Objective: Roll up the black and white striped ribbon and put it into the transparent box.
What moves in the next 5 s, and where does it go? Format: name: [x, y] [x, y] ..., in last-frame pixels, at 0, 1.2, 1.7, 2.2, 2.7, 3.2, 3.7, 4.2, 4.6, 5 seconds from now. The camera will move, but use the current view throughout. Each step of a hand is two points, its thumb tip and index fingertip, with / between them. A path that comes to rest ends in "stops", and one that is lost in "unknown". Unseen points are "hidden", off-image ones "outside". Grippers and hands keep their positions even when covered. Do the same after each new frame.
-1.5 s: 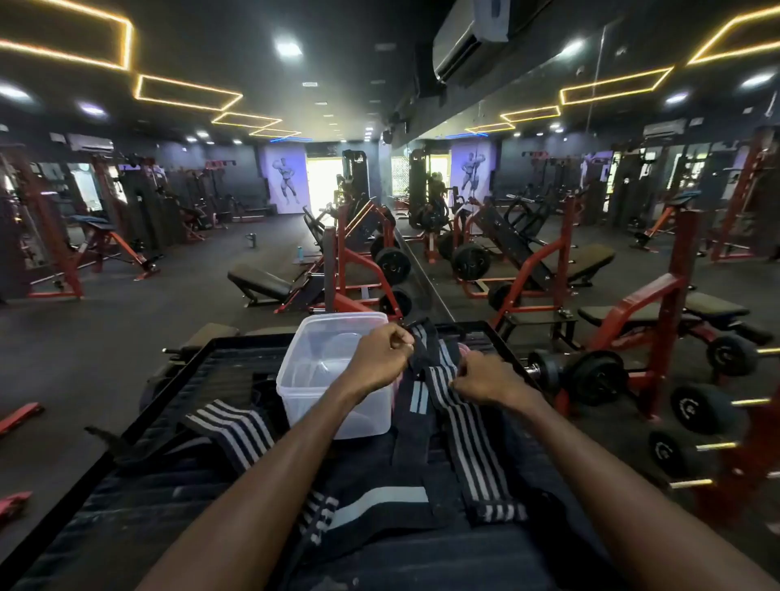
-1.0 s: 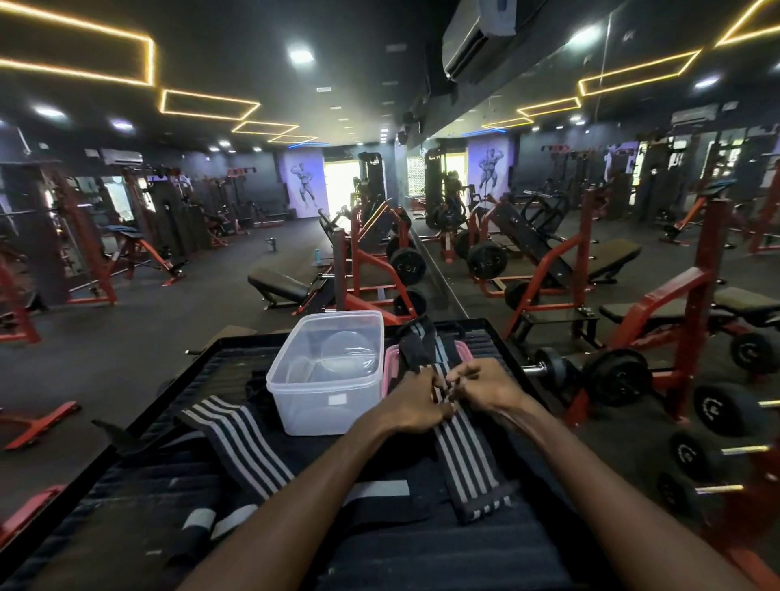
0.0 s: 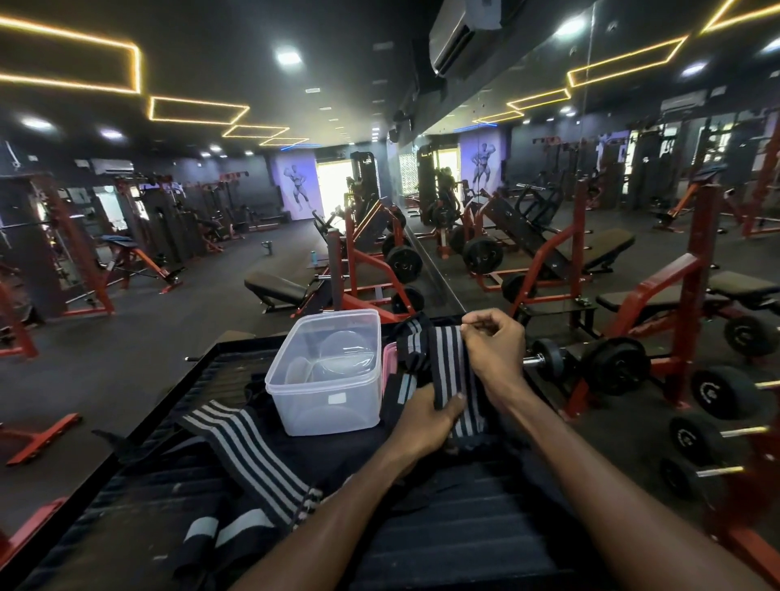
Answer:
black and white striped ribbon: [453, 380] [461, 403] [456, 442] [476, 464] [478, 467] [489, 461] [480, 464] [476, 467] [478, 461] [484, 460]
black and white striped ribbon: [250, 457] [250, 457] [250, 457] [250, 457] [250, 457] [250, 457] [250, 457] [261, 477] [210, 405] [375, 374]
left hand: [462, 395]/[461, 398] [428, 364]/[427, 374] [403, 352]/[406, 359] [416, 349]/[418, 353] [422, 350]/[420, 349] [452, 453]/[464, 455] [378, 380]/[382, 386] [247, 414]/[234, 401] [248, 343]/[255, 329] [344, 294]/[350, 285]
right hand: [467, 327]/[465, 318] [474, 411]/[472, 398] [474, 483]/[477, 454] [503, 476]/[496, 455] [459, 375]/[444, 373] [448, 377]/[438, 381] [444, 383]/[442, 396] [430, 373]/[433, 390] [443, 369]/[445, 385] [458, 360]/[452, 365]

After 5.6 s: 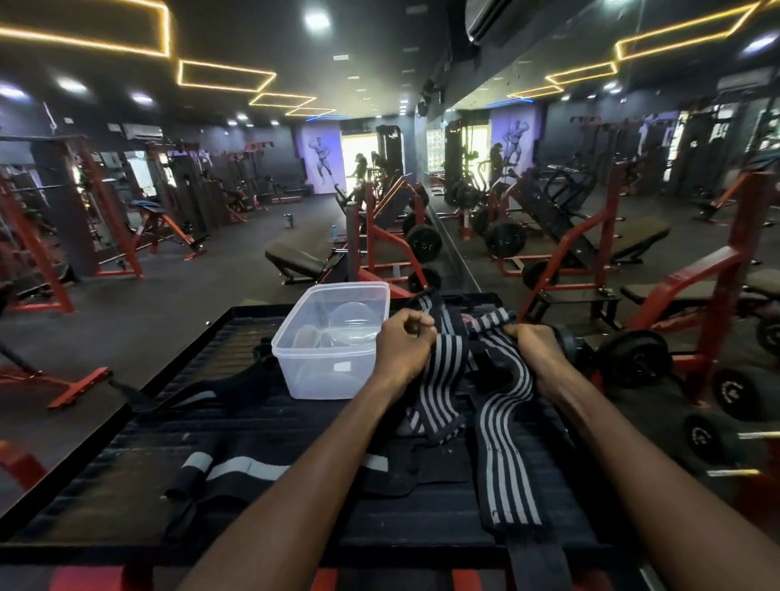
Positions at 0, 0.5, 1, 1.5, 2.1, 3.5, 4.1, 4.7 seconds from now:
black and white striped ribbon: [502, 433] [473, 417] [463, 413] [471, 415] [473, 412] [462, 414] stops
black and white striped ribbon: [439, 384] [417, 405] stops
left hand: [428, 332]/[432, 327] [429, 338]/[435, 329] [439, 319]/[438, 316] [439, 336]/[439, 334] [430, 331]/[433, 332] [431, 324]/[432, 323] [438, 325]/[434, 324] [438, 318]/[434, 322]
right hand: [499, 328]/[491, 333] [468, 327]/[453, 322] [451, 337]/[441, 330] [445, 330]/[449, 329] [439, 323]/[436, 323] [438, 327]/[436, 325] [444, 324]/[440, 322] [449, 327]/[443, 322]

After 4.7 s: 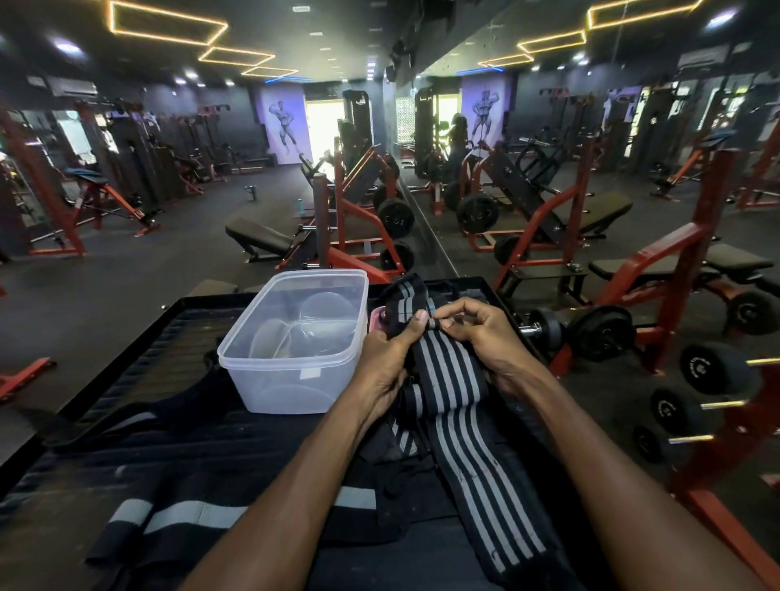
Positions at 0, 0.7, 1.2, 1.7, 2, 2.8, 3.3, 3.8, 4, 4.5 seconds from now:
black and white striped ribbon: [461, 426] [463, 424] [464, 426] [465, 423] [464, 423] [467, 418] [468, 415] [466, 413] [464, 404] [459, 396]

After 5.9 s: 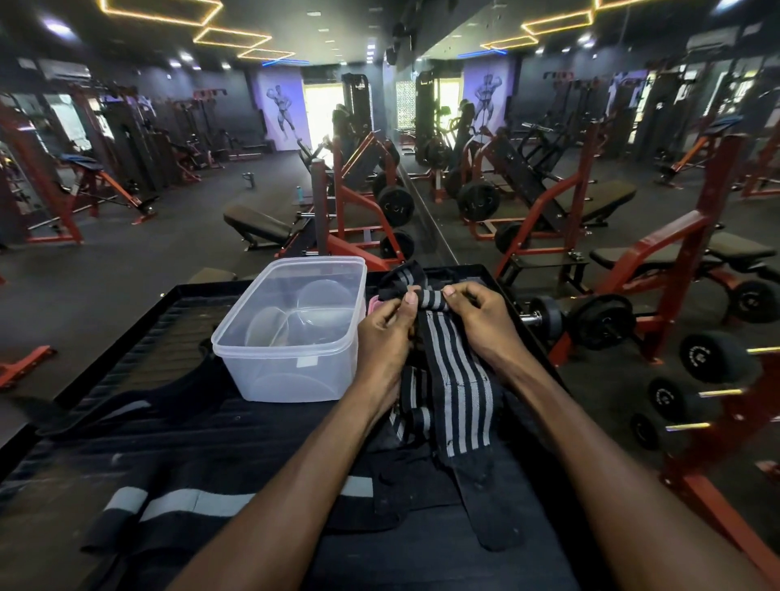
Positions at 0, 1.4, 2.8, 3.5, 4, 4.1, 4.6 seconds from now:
black and white striped ribbon: [461, 378] [452, 374] [444, 356] [435, 332] [431, 317] stops
left hand: [419, 294]/[427, 300] [426, 312]/[426, 298] [430, 306]/[423, 306] [422, 314]/[415, 296] stops
right hand: [446, 288]/[439, 298] [434, 308]/[431, 296] [433, 308]/[432, 297] [428, 300]/[425, 295] [428, 314]/[426, 290] stops

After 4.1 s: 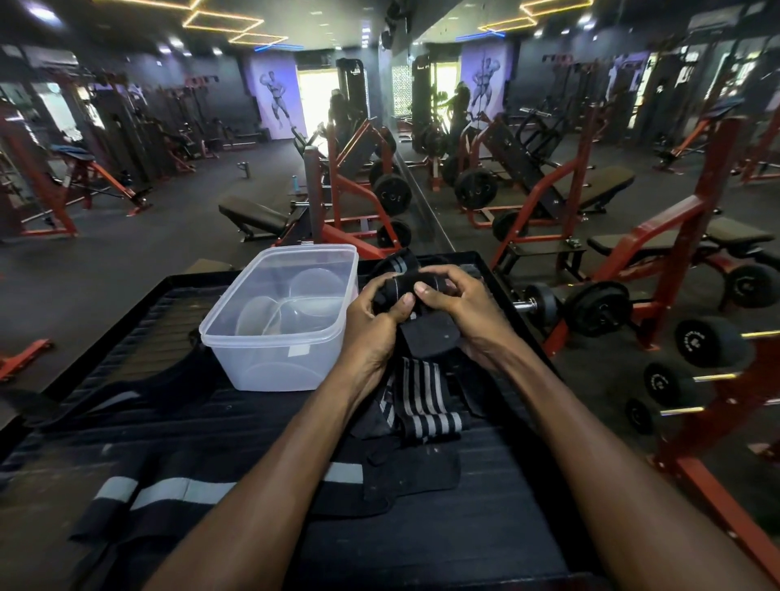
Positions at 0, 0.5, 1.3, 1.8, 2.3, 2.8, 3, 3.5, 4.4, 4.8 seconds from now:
black and white striped ribbon: [418, 302] [420, 302] [414, 306] [410, 294] [412, 298] [406, 297] [413, 296] [420, 298] [471, 314] hidden
left hand: [413, 301]/[407, 280] [414, 298]/[408, 284] [420, 293]/[398, 286] [406, 298]/[399, 289] [410, 291]/[404, 291] [411, 306]/[409, 284] [417, 294]/[411, 286] [414, 299]/[399, 286] [436, 342]/[422, 346] [432, 352]/[426, 358]
right hand: [417, 293]/[418, 277] [417, 299]/[417, 279] [417, 296]/[418, 285] [417, 296]/[416, 288] [412, 311]/[413, 291] [414, 300]/[416, 291] [419, 307]/[421, 286] [415, 321]/[418, 305] [461, 316]/[476, 314] [487, 319]/[505, 311]

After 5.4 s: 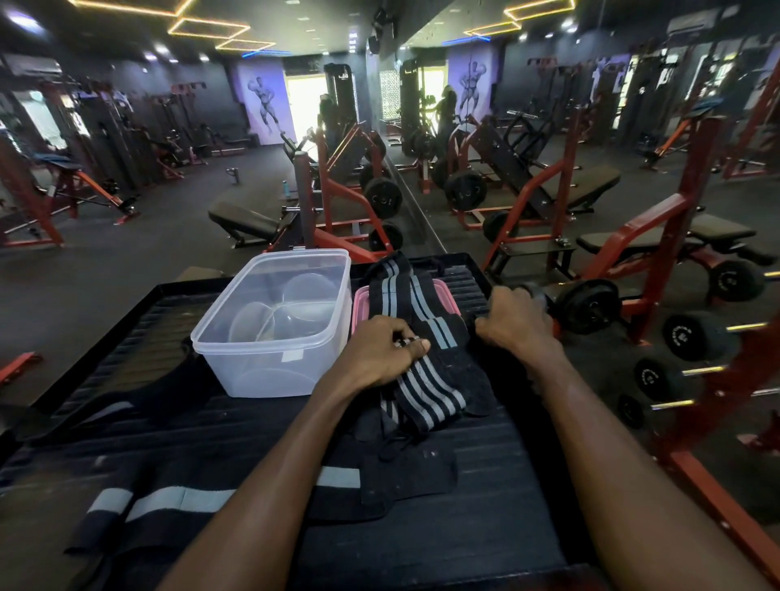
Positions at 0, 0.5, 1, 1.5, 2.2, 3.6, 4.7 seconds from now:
black and white striped ribbon: [424, 390] [426, 369] [448, 306] [430, 319] [407, 301] [425, 398] [429, 406]
left hand: [427, 340]/[415, 350] [400, 301]/[392, 315] [418, 308]/[419, 310] [409, 290]/[386, 282] [367, 285]/[350, 272] [426, 342]/[438, 329] [407, 303]/[409, 303]
right hand: [482, 319]/[493, 312] [406, 344]/[424, 353] [439, 282]/[433, 283] [419, 316]/[407, 295] [440, 293]/[443, 301] [438, 282]/[448, 278] [416, 298]/[416, 300]

